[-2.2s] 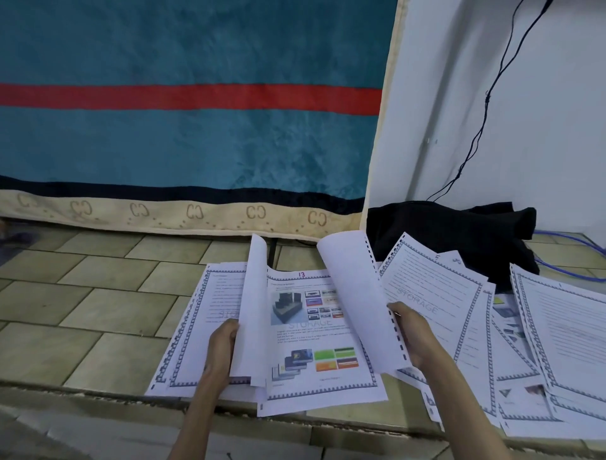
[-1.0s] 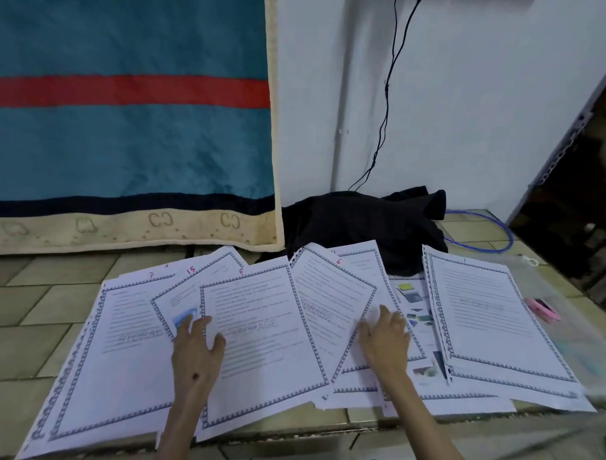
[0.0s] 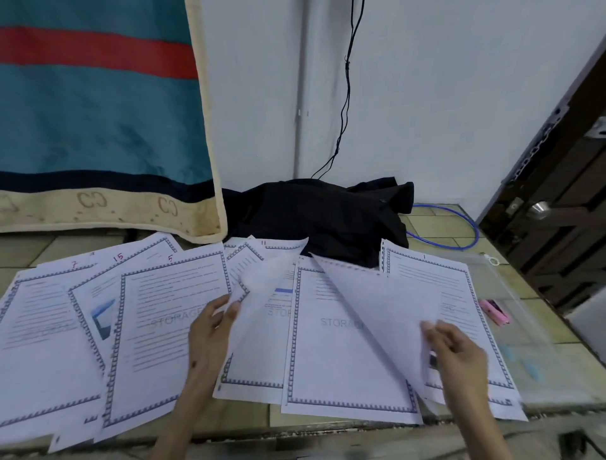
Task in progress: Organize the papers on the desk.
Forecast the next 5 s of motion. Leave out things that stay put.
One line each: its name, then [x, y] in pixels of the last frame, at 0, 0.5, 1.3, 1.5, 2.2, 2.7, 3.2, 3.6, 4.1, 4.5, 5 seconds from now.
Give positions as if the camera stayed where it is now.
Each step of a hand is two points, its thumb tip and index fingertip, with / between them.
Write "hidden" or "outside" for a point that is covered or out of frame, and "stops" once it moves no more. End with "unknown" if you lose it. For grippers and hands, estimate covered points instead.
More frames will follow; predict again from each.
paper stack with top page numbered 1: [453, 313] [453, 313] [453, 313] [453, 313] [453, 313] [438, 315] [430, 317] [428, 317] [411, 317] [438, 319] [436, 315]
text page numbered 6: [248, 285] [235, 284] [263, 288] [264, 289] [240, 289] [263, 299] stops
text page numbered 11: [270, 275] [255, 270] [303, 289] [303, 301] [258, 272] [304, 278] [304, 287] stops
page numbered 14 with device pictures: [383, 318] [427, 300] [396, 311] [383, 308] [327, 328] [352, 342] stops
mostly blank page numbered 10: [341, 351] [341, 351] [305, 391] [293, 415] stops
left hand: [236, 302]/[234, 293] [201, 295]/[211, 290] [297, 387]/[293, 346] [288, 357]/[284, 329] [227, 311]/[232, 320] [354, 323]/[349, 318] [390, 336]/[383, 327] [386, 325]/[385, 323] [361, 329]/[368, 324] [372, 303]/[384, 321] [174, 317]/[108, 318]
right hand: [421, 325]/[426, 324] [485, 311]/[498, 294] [439, 307]/[434, 336] [420, 303]/[438, 341] [351, 369]/[350, 398] [403, 342]/[409, 322] [466, 332]/[468, 328] [519, 342]/[492, 318] [478, 333]/[470, 337] [419, 339]/[422, 307] [361, 397]/[373, 331]

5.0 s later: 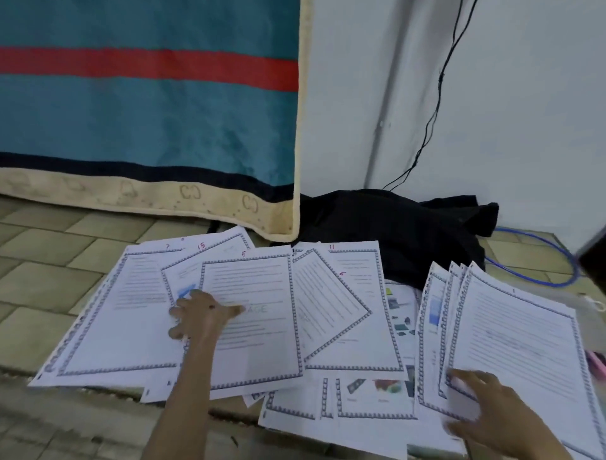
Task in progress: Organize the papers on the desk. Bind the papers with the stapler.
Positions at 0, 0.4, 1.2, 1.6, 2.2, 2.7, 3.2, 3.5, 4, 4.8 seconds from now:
paper stack with top page numbered 1: [516, 356] [531, 361] [522, 368] [442, 363] [361, 343] [381, 203] [359, 257] [357, 257] [361, 261] [361, 310]
text page numbered 5: [248, 321] [265, 307] [355, 339] [356, 342] hidden hidden hidden hidden hidden hidden
left hand: [246, 306]/[193, 296] [243, 273]/[230, 271] [318, 307]/[316, 298] [324, 283]/[333, 296] [346, 322]/[334, 304] [346, 205]/[334, 188] [323, 253]/[312, 236] [329, 255]/[315, 235] [333, 263]/[316, 252] [336, 246]/[329, 236]
right hand: [428, 426]/[442, 358] [434, 317]/[464, 317] [494, 310]/[490, 303] [401, 303]/[393, 295] [378, 306]/[394, 299] [407, 222]/[418, 208] [387, 272]/[396, 252] [377, 272]/[385, 255] [370, 286]/[377, 267] [567, 332]/[600, 339]

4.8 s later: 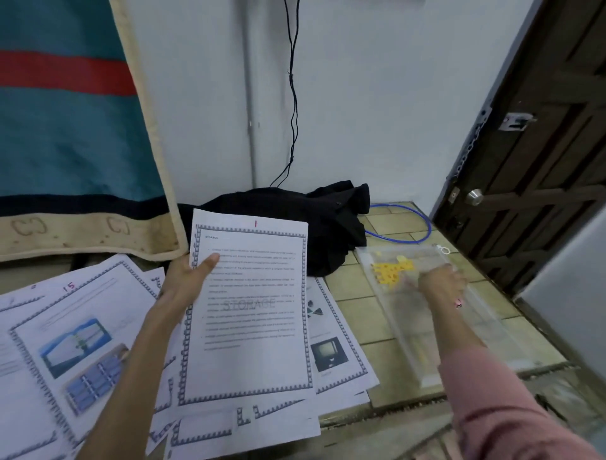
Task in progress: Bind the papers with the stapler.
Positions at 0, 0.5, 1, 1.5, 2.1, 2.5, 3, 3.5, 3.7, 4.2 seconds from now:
pink stapler: [457, 303] [381, 266] [250, 203] [249, 206] [249, 208] [255, 211] [248, 224] [239, 238] [240, 226] [324, 294]
paper stack with top page numbered 1: [248, 308] [255, 312] [240, 316] [231, 319] [226, 322] [234, 331] [229, 344] [232, 347] [222, 345] [199, 333]
left hand: [217, 251]/[211, 242] [228, 254]/[228, 248] [249, 254]/[255, 262] [254, 254]/[261, 256] [256, 255]/[264, 258] [258, 258]/[264, 264] [245, 229]/[235, 218] [237, 251]/[228, 234] [229, 296]/[228, 290] [187, 292]/[190, 285]
right hand: [424, 276]/[445, 275] [413, 295]/[416, 282] [252, 215]/[237, 187] [258, 220]/[234, 189] [249, 216]/[230, 199] [248, 218]/[235, 202] [241, 231]/[256, 208] [235, 240]/[251, 220] [237, 232]/[244, 223] [322, 297]/[321, 292]

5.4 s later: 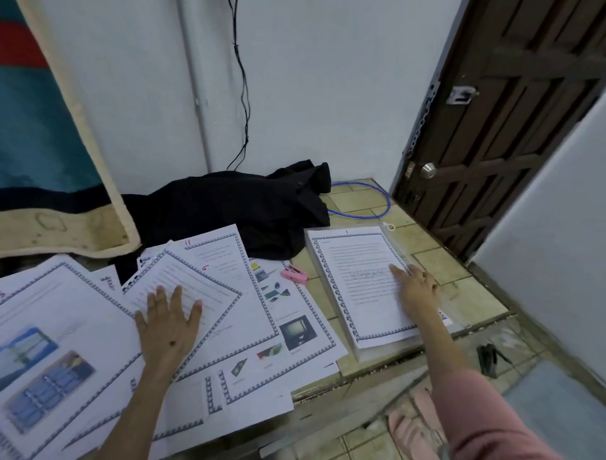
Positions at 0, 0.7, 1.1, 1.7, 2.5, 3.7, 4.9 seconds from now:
paper stack with top page numbered 1: [369, 283] [210, 314] stops
text page numbered 6: [185, 304] [168, 308] [169, 296] [169, 298] [162, 309] [154, 344] [175, 309]
page numbered 15 with blue pictures: [52, 360] [62, 350] [87, 349] [90, 354] [75, 355] [53, 365] hidden
left hand: [196, 301]/[173, 284] [83, 325]/[59, 316] [23, 374]/outside [12, 369]/outside [66, 347]/[69, 320] outside outside
right hand: [405, 282]/[392, 266] [169, 339]/[172, 312] [150, 329]/[164, 314] [150, 330]/[150, 323] [172, 307]/[183, 299] [190, 288]/[196, 273] [200, 270]/[209, 271]

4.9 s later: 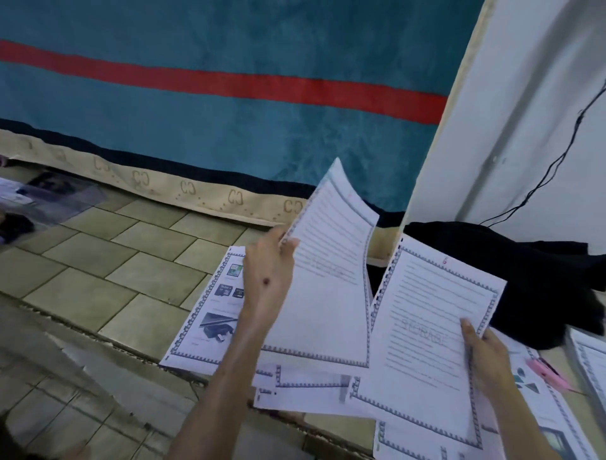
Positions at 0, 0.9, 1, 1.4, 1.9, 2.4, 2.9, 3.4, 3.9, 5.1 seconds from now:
text page numbered 6: [431, 341] [427, 323] [423, 325] [421, 339] [417, 342] [424, 339] [358, 312] [318, 348] [471, 334] [511, 330]
text page numbered 7: [322, 275] [321, 327] [307, 318] [266, 313] [286, 308] [316, 313] [308, 295] hidden hidden hidden
page numbered 15 with blue pictures: hidden hidden hidden [315, 331] [334, 338] hidden hidden hidden [324, 337] [298, 303]
page with memory card pictures: [216, 313] [216, 313] [216, 313] hidden hidden hidden hidden hidden hidden [267, 387]
left hand: [291, 233]/[290, 220] [291, 292]/[281, 289] [273, 286]/[262, 283] [228, 288]/[221, 290] [247, 284]/[236, 282] [276, 285]/[272, 282] [307, 280]/[318, 270] [289, 306]/[296, 314] [319, 332]/[303, 301] [266, 289]/[259, 290]
right hand: [461, 318]/[456, 319] [480, 324]/[470, 323] [476, 321]/[467, 322] [465, 322]/[457, 321] [460, 324]/[455, 321] [469, 326]/[458, 320] [389, 280]/[379, 278] [350, 307]/[366, 294] [493, 347]/[489, 346] [525, 357]/[511, 348]

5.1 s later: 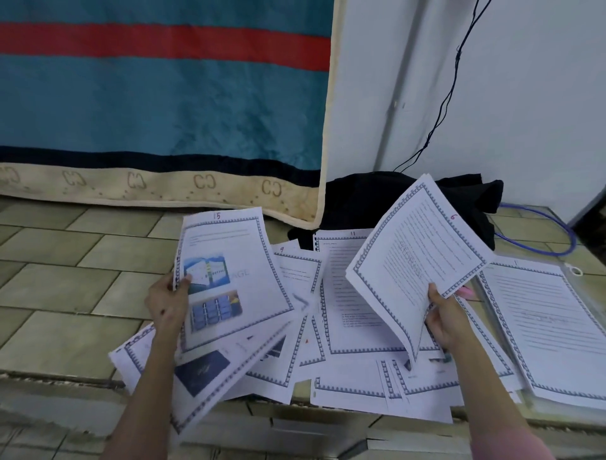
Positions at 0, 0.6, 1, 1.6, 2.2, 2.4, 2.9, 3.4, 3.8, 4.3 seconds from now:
text page numbered 6: [419, 261] [402, 264] [403, 266] [402, 265] [401, 267] [402, 268] [388, 272] [364, 265] [392, 264] [407, 228]
page numbered 15 with blue pictures: [230, 280] [244, 277] [224, 274] [187, 264] [210, 280] [210, 280] [217, 275] [281, 287] [268, 291] [268, 291]
page with memory card pictures: [204, 370] [217, 367] [234, 349] [245, 325] [245, 325] [271, 342] [279, 332] [318, 215] hidden hidden
left hand: [186, 273]/[181, 276] [272, 297]/[245, 267] [292, 283]/[284, 282] [155, 262]/[178, 244] [315, 292]/[309, 264] [300, 286]/[302, 247] [308, 263]/[303, 255] [360, 186]/[353, 181] [309, 226]/[297, 221] [339, 252]/[307, 226]
right hand: [429, 282]/[420, 276] [427, 283]/[416, 282] [426, 284]/[422, 284] [427, 281]/[423, 279] [425, 285]/[419, 278] [423, 281]/[418, 277] [419, 281]/[411, 275] [397, 272]/[387, 269] [421, 265]/[421, 261] [441, 235]/[438, 225]

